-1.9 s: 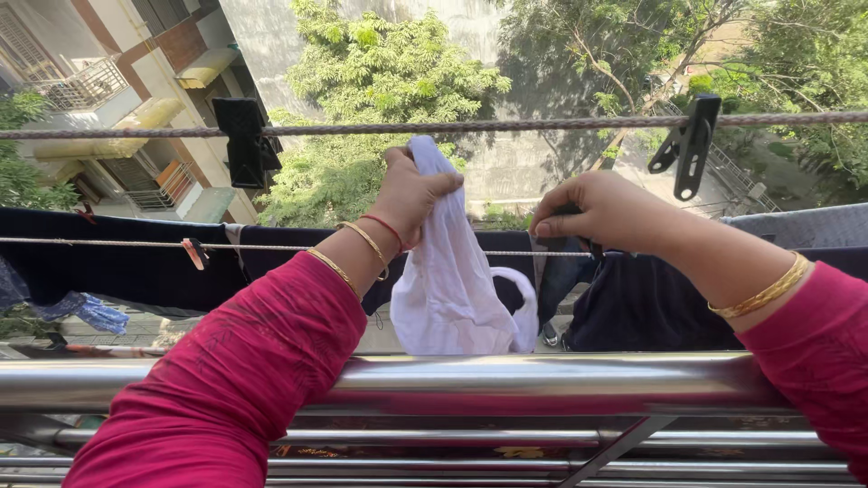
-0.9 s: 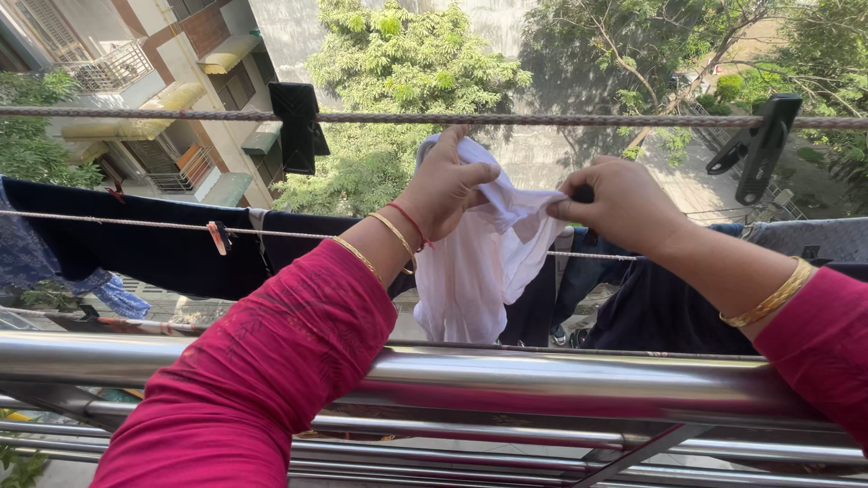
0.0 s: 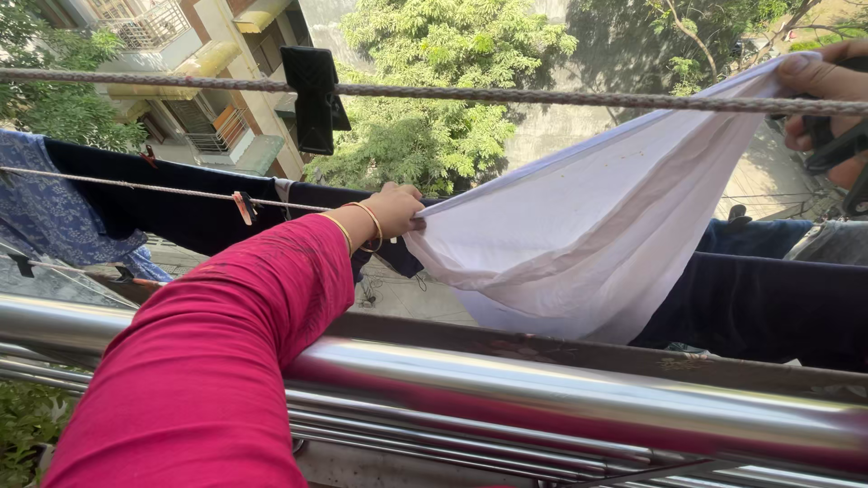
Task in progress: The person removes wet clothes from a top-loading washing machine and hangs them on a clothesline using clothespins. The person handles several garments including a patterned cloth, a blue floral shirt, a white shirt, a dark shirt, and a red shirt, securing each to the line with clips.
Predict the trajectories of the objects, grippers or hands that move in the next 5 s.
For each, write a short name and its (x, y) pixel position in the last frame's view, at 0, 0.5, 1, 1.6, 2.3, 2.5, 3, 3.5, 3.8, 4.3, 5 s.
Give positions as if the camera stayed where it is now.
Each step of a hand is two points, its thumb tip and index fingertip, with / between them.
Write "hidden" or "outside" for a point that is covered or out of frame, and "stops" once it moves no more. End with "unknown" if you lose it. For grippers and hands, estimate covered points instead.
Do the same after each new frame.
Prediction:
white garment: (583, 237) (535, 232) (559, 226) (553, 220) (530, 237) (525, 267) (516, 304) (509, 303) (512, 306) (535, 294) hidden
bunch of dark clothespins: (821, 136) (806, 152) outside outside (780, 130) (735, 194) (616, 231) (557, 267) (554, 290) (696, 238) outside
left hand: (426, 226)/(426, 219) (400, 205)/(393, 195) (389, 212)/(386, 192) (363, 170)/(364, 158) (382, 150)/(367, 132) (388, 189)/(380, 163) (382, 244)/(384, 245) (407, 261)/(406, 257) (413, 260)/(410, 257) (495, 218)/(502, 199) outside
right hand: (769, 67)/(782, 78) (766, 106)/(775, 110) outside outside (778, 94)/(794, 100) (710, 174)/(735, 183) (585, 217)/(592, 211) (521, 262)/(528, 242) (517, 283)/(529, 260) (651, 225)/(648, 195) outside

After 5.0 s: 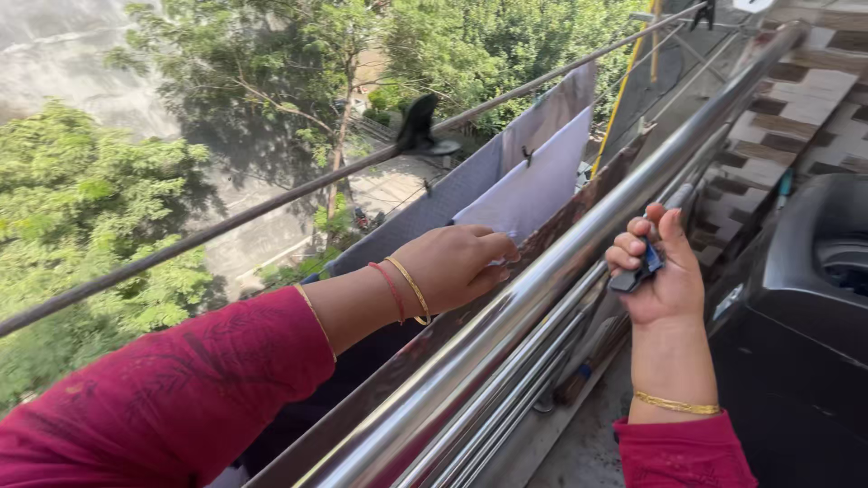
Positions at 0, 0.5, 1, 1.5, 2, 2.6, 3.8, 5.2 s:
bunch of dark clothespins: (637, 267) (734, 336) (844, 326) outside hidden hidden outside outside
red printed shirt: hidden outside outside outside outside (851, 307) outside (786, 241)
left hand: (505, 274)/(511, 262) (693, 254)/(716, 222) (810, 254)/(824, 228) outside outside (865, 251)/outside (866, 156)/outside (714, 309)/(701, 314)
right hand: (683, 214)/(657, 212) (773, 293)/(748, 296) outside/(853, 290) outside (860, 395)/(856, 390) (823, 337)/(825, 324) outside (840, 117)/(811, 113)

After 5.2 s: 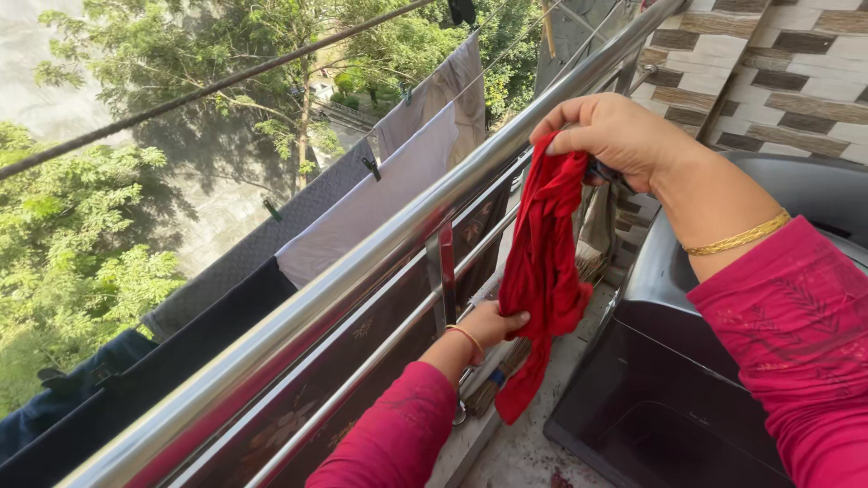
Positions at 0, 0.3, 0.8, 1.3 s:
bunch of dark clothespins: (605, 172) (693, 114) (659, 101) (555, 49)
red printed shirt: (545, 258) (606, 227) (668, 2) (514, 58)
left hand: (530, 315)/(527, 317) (581, 215)/(605, 210) outside (498, 49)/(494, 37)
right hand: (553, 147)/(538, 141) (624, 105)/(587, 54) (641, 34)/(622, 36) (533, 37)/(521, 27)

